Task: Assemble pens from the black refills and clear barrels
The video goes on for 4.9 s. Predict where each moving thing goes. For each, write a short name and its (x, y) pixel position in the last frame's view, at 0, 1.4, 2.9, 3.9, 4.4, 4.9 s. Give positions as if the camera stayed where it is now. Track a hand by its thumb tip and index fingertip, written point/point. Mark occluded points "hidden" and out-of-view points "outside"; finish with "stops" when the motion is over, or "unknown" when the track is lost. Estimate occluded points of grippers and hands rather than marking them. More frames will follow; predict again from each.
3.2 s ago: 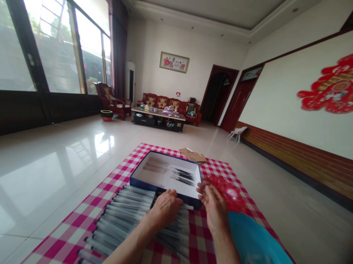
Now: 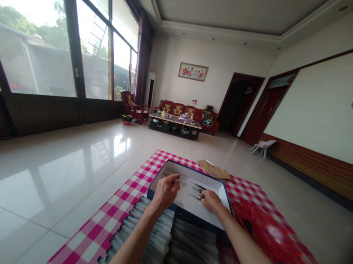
clear pen barrel: (176, 180) (206, 215) (202, 206) (196, 196) (197, 197) (201, 203)
black pen refill: (199, 189) (229, 210) (209, 205) hidden hidden hidden
left hand: (176, 182)/(181, 177) (208, 217)/(216, 216) (205, 207)/(210, 206) (198, 197)/(201, 198) (200, 199)/(203, 200) (204, 204)/(208, 206)
right hand: (199, 197)/(201, 198) (246, 204)/(256, 199) (214, 207)/(208, 203) (242, 221)/(244, 220) (244, 220)/(248, 223) (233, 203)/(233, 200)

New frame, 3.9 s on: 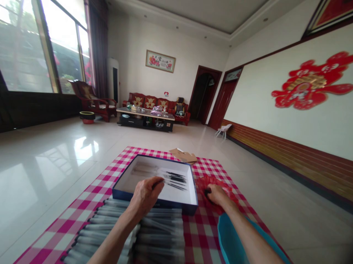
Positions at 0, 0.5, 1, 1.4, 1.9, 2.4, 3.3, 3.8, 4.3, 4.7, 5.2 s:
clear pen barrel: (161, 182) (161, 183) (165, 187) (168, 187) (169, 189) (168, 189) (170, 193) (170, 193) (170, 193) (166, 178) (156, 179)
small black end plug: hidden hidden (193, 178) (181, 182) (175, 188) (173, 189) hidden hidden hidden hidden hidden
left hand: (162, 183)/(166, 182) (164, 184)/(167, 184) (167, 187)/(172, 188) (170, 188)/(175, 188) (171, 190)/(177, 192) (170, 190)/(172, 197) (170, 195)/(173, 199) (170, 195)/(172, 199) (170, 196)/(172, 200) (164, 175)/(163, 187) (153, 171)/(155, 172)
right hand: (204, 191)/(206, 190) (206, 190)/(208, 192) (193, 179)/(193, 177) (184, 184)/(182, 180) (177, 189)/(175, 184) (176, 189)/(172, 186) (178, 189)/(174, 196) (176, 189)/(173, 198) (173, 190)/(172, 202) (184, 184)/(181, 188) (175, 187)/(169, 196)

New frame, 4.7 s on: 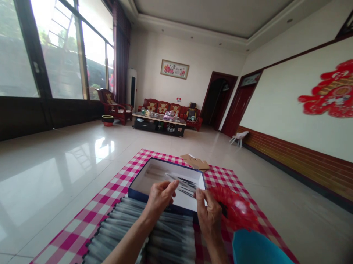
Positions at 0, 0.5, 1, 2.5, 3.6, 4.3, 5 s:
clear pen barrel: (179, 183) (169, 183) (178, 188) (186, 198) (189, 200) stops
translucent pen cap: hidden hidden hidden (203, 200) (197, 196) (195, 198) (193, 199)
left hand: (177, 180)/(176, 191) (167, 174)/(168, 176) (185, 188)/(185, 187) (189, 200)/(194, 199) (191, 201)/(196, 204) (188, 202)/(187, 214) (187, 203)/(189, 210)
right hand: (197, 192)/(194, 195) (188, 193)/(181, 201) (251, 240)/(244, 239) (202, 204)/(201, 198) (200, 197)/(198, 193) (198, 196)/(195, 194) (196, 196)/(193, 194)

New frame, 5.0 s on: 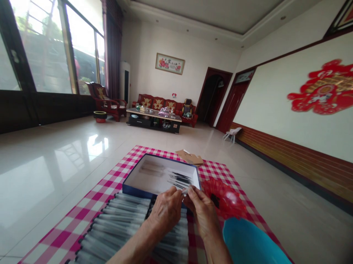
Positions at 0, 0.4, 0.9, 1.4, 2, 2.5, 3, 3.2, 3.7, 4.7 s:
clear pen barrel: (182, 194) (184, 194) (181, 194) (181, 195) (187, 218) hidden hidden hidden hidden hidden
translucent pen cap: (186, 192) (189, 191) (186, 192) (185, 194) (197, 221) (181, 211) hidden hidden hidden hidden
left hand: (181, 196)/(182, 203) (183, 194)/(180, 208) (181, 196)/(183, 202) (179, 198)/(181, 198) (185, 220)/(183, 223) (172, 206)/(171, 209) unknown
right hand: (189, 189)/(186, 187) (193, 189)/(191, 183) (191, 189)/(188, 185) (189, 189)/(186, 187) (211, 186)/(207, 183) (203, 188)/(200, 185) (211, 191)/(209, 189) (213, 191)/(211, 189) (212, 191)/(209, 189) (195, 196)/(191, 194)

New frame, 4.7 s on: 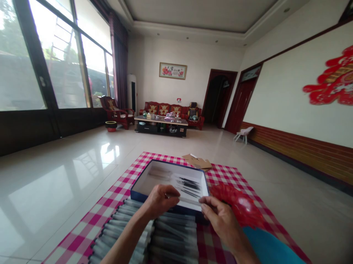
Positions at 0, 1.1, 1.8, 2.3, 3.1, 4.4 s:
clear pen barrel: (167, 195) (161, 179) (184, 202) (182, 200) (179, 196) (182, 197)
black pen refill: hidden (181, 180) (208, 194) (196, 194) hidden hidden
left hand: (179, 198)/(181, 197) (162, 179)/(166, 181) (186, 203)/(191, 204) (184, 202)/(190, 202) (182, 197)/(184, 197) (183, 199)/(188, 199)
right hand: (201, 202)/(198, 200) (182, 186)/(180, 188) (214, 188)/(227, 179) (207, 189)/(215, 181) (199, 193)/(194, 191) (192, 193)/(190, 190)

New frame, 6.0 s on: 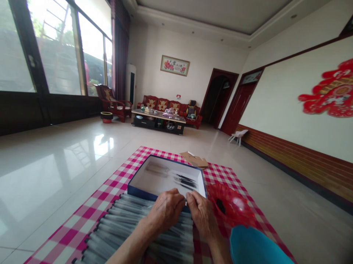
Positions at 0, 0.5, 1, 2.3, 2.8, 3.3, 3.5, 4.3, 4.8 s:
clear pen barrel: (184, 201) (185, 200) (184, 202) (190, 220) (184, 218) (187, 230) (190, 236) (199, 242) (192, 248)
translucent pen cap: hidden hidden hidden hidden hidden hidden hidden (208, 235) (204, 243)
left hand: (183, 200)/(182, 210) (183, 200)/(181, 210) (184, 202)/(181, 212) (188, 214)/(187, 215) (192, 211)/(189, 211) (194, 238)/(191, 228) (194, 239)/(195, 235) (199, 245)/(207, 243) (195, 252)/(202, 258)
right hand: (187, 193)/(188, 205) (189, 195)/(188, 203) (189, 200)/(189, 208) (211, 235)/(202, 255) (200, 245)/outside outside outside (213, 232)/(208, 224) (209, 244)/(202, 235)

